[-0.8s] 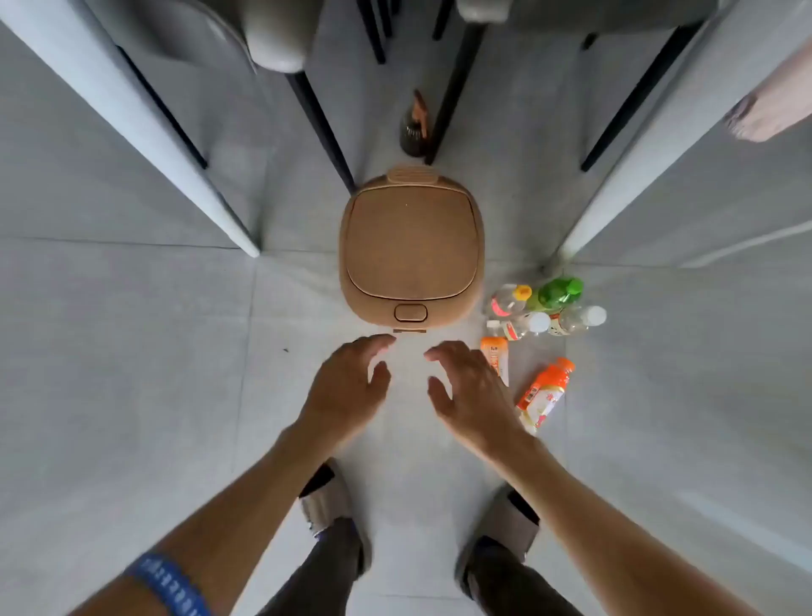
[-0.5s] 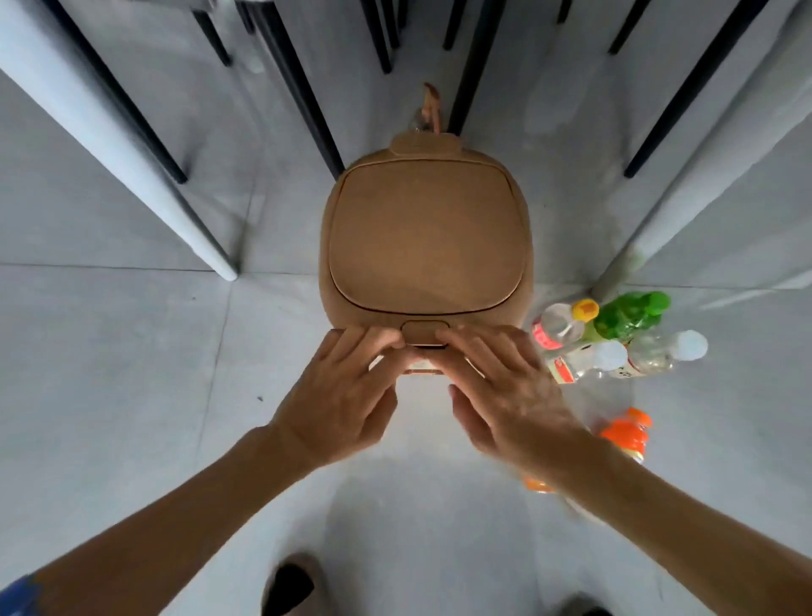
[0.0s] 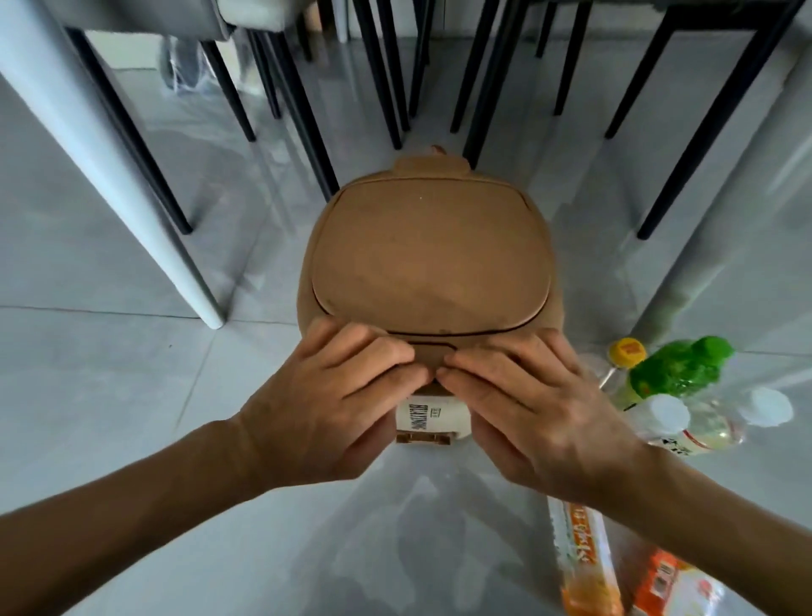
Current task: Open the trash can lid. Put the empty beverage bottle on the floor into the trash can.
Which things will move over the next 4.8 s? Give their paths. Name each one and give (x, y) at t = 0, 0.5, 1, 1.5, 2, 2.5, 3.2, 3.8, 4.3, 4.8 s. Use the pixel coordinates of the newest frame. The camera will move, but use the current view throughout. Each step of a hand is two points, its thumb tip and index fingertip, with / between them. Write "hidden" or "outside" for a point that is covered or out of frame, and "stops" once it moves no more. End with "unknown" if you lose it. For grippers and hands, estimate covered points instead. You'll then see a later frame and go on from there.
clear bottle with yellow cap and red label: (606, 365) (637, 324) (690, 254) (805, 101) (373, 199) (392, 292) (387, 282) stops
clear bottle with white cap and red-white label: (650, 420) (650, 420) (650, 420) (783, 250) (488, 217) (460, 306) (476, 280) stops
green tea bottle: (672, 371) (672, 371) (672, 371) (672, 371) (672, 371) (672, 371) (672, 371) (679, 316) (382, 217) (373, 271)
clear C100 bottle with white cap: (717, 424) (717, 424) (717, 424) (717, 424) (717, 424) (717, 424) (717, 424) (775, 338) (514, 201) (422, 229)
left hand: (395, 394)/(417, 371) (546, 400)/(567, 391) (620, 392)/(647, 342) outside (405, 145)/(419, 88) (396, 258)/(400, 233) (694, 361)/(737, 319) (777, 269)/(784, 228) (441, 125)/(443, 70) (369, 303)/(379, 284)
right hand: (470, 390)/(449, 365) (607, 386)/(589, 372) (651, 433)/(658, 379) outside (530, 111)/(577, 56) (475, 253)/(467, 244) (731, 395)/(764, 345) (773, 286)/outside (532, 94)/(583, 26) (423, 199)/(443, 153)

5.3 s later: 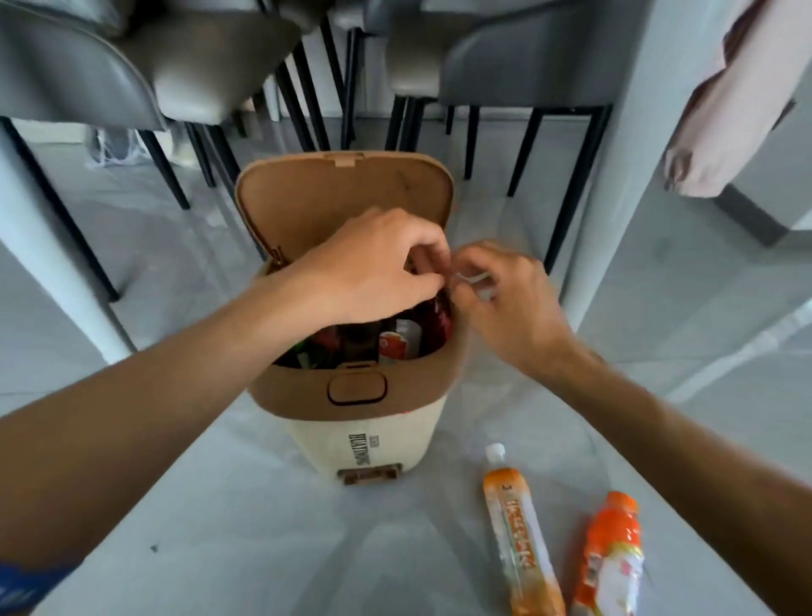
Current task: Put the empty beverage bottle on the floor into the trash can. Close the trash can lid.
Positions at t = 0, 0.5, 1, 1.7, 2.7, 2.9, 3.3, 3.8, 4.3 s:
brown trash can lid: (340, 197) (340, 197) (340, 197) (340, 197) (340, 197) (340, 197) (340, 197) (334, 211) (351, 267)
orange-label bottle with white cap: (520, 540) (520, 540) (542, 526) (446, 168) (350, 318) (349, 319) (345, 327) stops
orange bottle with orange cap: (609, 561) (609, 561) (595, 543) (523, 224) (389, 339) (390, 336) (380, 335) stops
left hand: (444, 281)/(453, 276) (543, 465)/(533, 444) (578, 498)/(520, 452) (442, 206)/(462, 98) (364, 326)/(354, 278) (357, 330)/(340, 287) (349, 341)/(351, 285) (293, 265)/(294, 250) (324, 306)/(312, 271)
right hand: (458, 284)/(447, 276) (584, 458)/(578, 437) (569, 480)/(594, 453) (554, 103)/(562, 89) (397, 312)/(408, 310) (394, 305)/(388, 293) (354, 308)/(340, 275) (378, 225)/(381, 161) (394, 296)/(406, 275)

